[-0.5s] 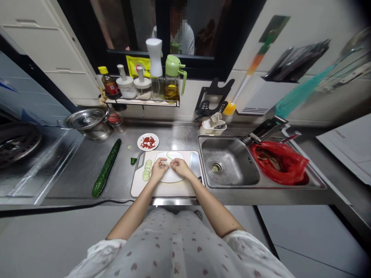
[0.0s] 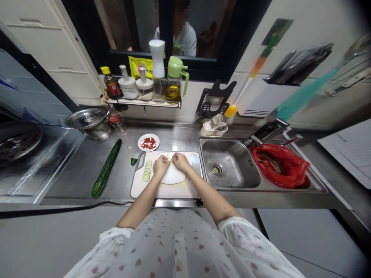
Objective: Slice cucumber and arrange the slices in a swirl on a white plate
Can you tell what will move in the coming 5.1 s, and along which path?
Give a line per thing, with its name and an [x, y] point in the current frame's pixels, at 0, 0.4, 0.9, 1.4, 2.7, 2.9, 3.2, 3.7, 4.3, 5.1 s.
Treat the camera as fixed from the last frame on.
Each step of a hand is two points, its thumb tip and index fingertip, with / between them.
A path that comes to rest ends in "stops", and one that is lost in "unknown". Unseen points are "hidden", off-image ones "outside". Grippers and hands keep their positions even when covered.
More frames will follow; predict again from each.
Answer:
left hand: [168, 162]/[167, 161] [167, 160]/[166, 158] [168, 160]/[165, 156] [168, 158]/[167, 158] [169, 157]/[167, 158] [168, 157]/[167, 157] [167, 159]/[167, 160] [161, 175]/[160, 172] [148, 179]/[141, 178] [147, 179]/[144, 176]
right hand: [174, 159]/[172, 158] [173, 157]/[172, 156] [174, 157]/[174, 155] [176, 157]/[178, 154] [174, 160]/[176, 158] [174, 159]/[176, 159] [176, 163]/[177, 164] [181, 172]/[180, 173] stops

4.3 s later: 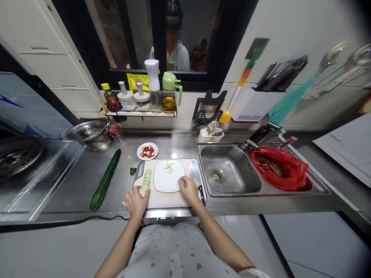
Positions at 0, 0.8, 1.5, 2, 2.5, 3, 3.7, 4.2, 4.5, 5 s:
thin cucumber slice: [144, 189] [143, 189] [164, 180] [168, 179] [171, 179] [174, 178] [177, 177] stops
left hand: [147, 189]/[140, 187] [146, 188]/[143, 185] [163, 180]/[157, 175] [166, 177]/[163, 175] [171, 176]/[167, 170] [174, 177]/[170, 170] [174, 178]/[175, 172] [176, 178]/[177, 176] stops
right hand: [181, 180]/[179, 182] [182, 181]/[180, 183] [167, 178]/[166, 175] [171, 176]/[171, 178] [174, 178]/[173, 180] [176, 178]/[175, 180] [180, 179]/[179, 180] stops

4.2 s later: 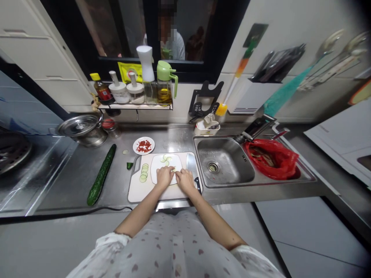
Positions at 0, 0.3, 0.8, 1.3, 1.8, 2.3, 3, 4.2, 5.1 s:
left hand: [173, 171]/[174, 169] [173, 171]/[174, 168] [174, 169]/[174, 167] [174, 168]/[174, 166] [174, 166]/[174, 165] [174, 167]/[174, 165] [174, 166]/[174, 165] [147, 180]/[147, 177] [143, 180]/[140, 180]
right hand: [177, 175]/[176, 176] [177, 176]/[177, 177] [177, 174]/[178, 175] [177, 174]/[178, 172] [177, 173]/[178, 170] [177, 173]/[177, 169] [177, 173]/[178, 169] [181, 184]/[179, 181] [173, 191]/[170, 191]

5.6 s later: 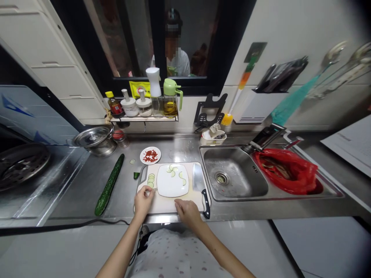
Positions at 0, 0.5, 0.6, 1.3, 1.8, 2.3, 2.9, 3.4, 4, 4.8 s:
thin cucumber slice: [153, 190] [172, 198] [171, 199] [173, 198] [171, 198] [173, 196] [177, 192] [179, 183] [180, 176] [184, 177]
left hand: [153, 190]/[151, 191] [171, 198]/[169, 199] [172, 200]/[171, 200] [174, 198]/[171, 196] [169, 193]/[171, 193] [173, 195]/[171, 187] [175, 191]/[172, 187] [178, 185]/[175, 184] [178, 179]/[178, 179] [180, 177]/[179, 177]
right hand: [178, 203]/[175, 202] [173, 200]/[173, 191] [173, 199]/[171, 195] [175, 195]/[176, 198] [172, 198]/[172, 200] [174, 196]/[175, 197] [180, 189]/[180, 190] [183, 181]/[183, 181] [184, 174]/[184, 174] [189, 175]/[189, 175]

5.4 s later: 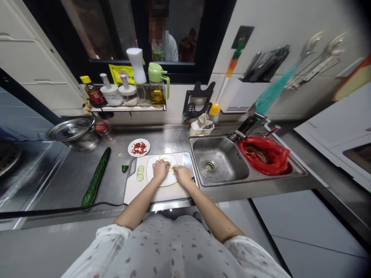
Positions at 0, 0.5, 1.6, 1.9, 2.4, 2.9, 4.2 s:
left hand: [168, 165]/[170, 166] [169, 166]/[169, 166] [170, 166]/[168, 166] [170, 166]/[168, 166] [168, 166]/[167, 165] [144, 177]/[143, 176] [142, 176]/[140, 173]

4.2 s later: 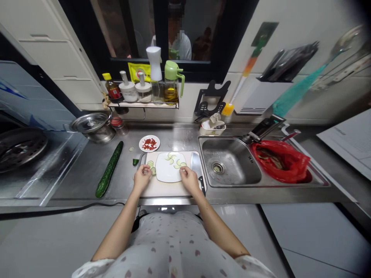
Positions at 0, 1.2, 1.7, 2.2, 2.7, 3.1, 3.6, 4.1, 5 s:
thin cucumber slice: [148, 168] [166, 171] [168, 170] [168, 170] [168, 174] [168, 175] stops
left hand: [151, 171]/[150, 167] [165, 168]/[165, 166] [168, 169]/[165, 162] [167, 170]/[166, 163] [165, 173]/[166, 166] [166, 172]/[169, 168] stops
right hand: [182, 170]/[180, 170] [170, 170]/[168, 172] [171, 171]/[170, 173] [172, 172]/[170, 174] [171, 176]/[170, 177] [172, 175]/[171, 177] [172, 179]/[169, 177] stops

